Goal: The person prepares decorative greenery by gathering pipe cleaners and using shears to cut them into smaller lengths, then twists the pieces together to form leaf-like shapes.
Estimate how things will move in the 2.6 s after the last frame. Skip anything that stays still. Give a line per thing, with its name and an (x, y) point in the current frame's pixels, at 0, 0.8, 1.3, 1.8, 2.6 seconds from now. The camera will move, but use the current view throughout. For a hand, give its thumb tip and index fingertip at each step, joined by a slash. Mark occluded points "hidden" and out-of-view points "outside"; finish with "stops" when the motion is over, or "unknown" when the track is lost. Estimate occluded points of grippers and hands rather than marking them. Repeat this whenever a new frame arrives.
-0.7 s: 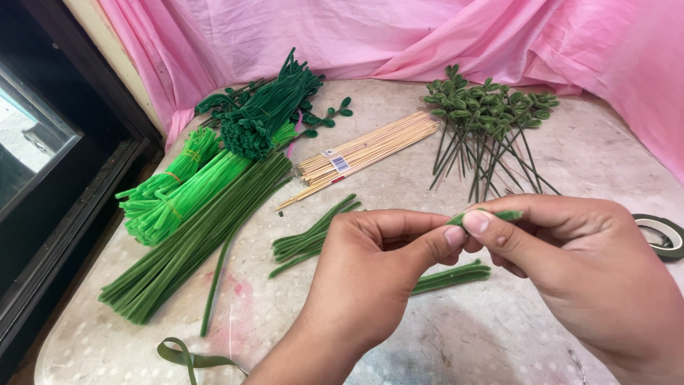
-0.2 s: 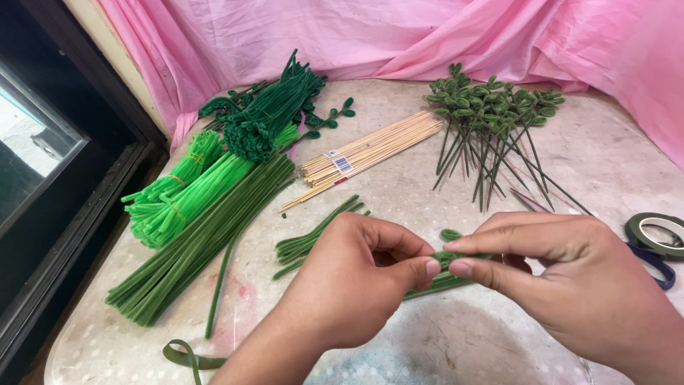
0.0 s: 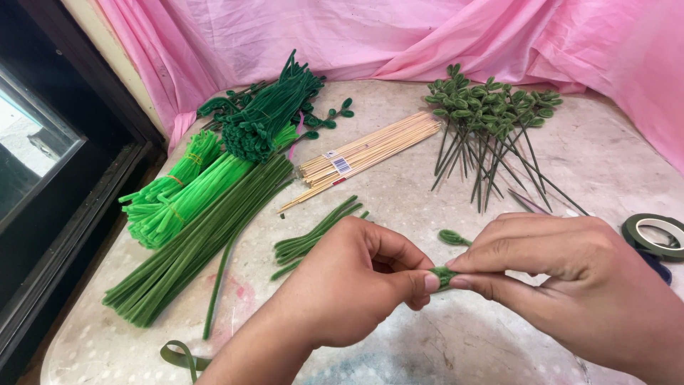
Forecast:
short olive-green pipe cleaner piece: (444, 276) (439, 282) (442, 273) (453, 272) (446, 245)
left hand: (440, 280)/(438, 290) (437, 285)/(435, 302) (433, 274)/(431, 302) (450, 278)/(442, 300) (440, 249)/(442, 263)
right hand: (459, 286)/(444, 275) (451, 295)/(442, 288) (455, 280)/(460, 281) (474, 265)/(463, 262) (458, 252)/(448, 258)

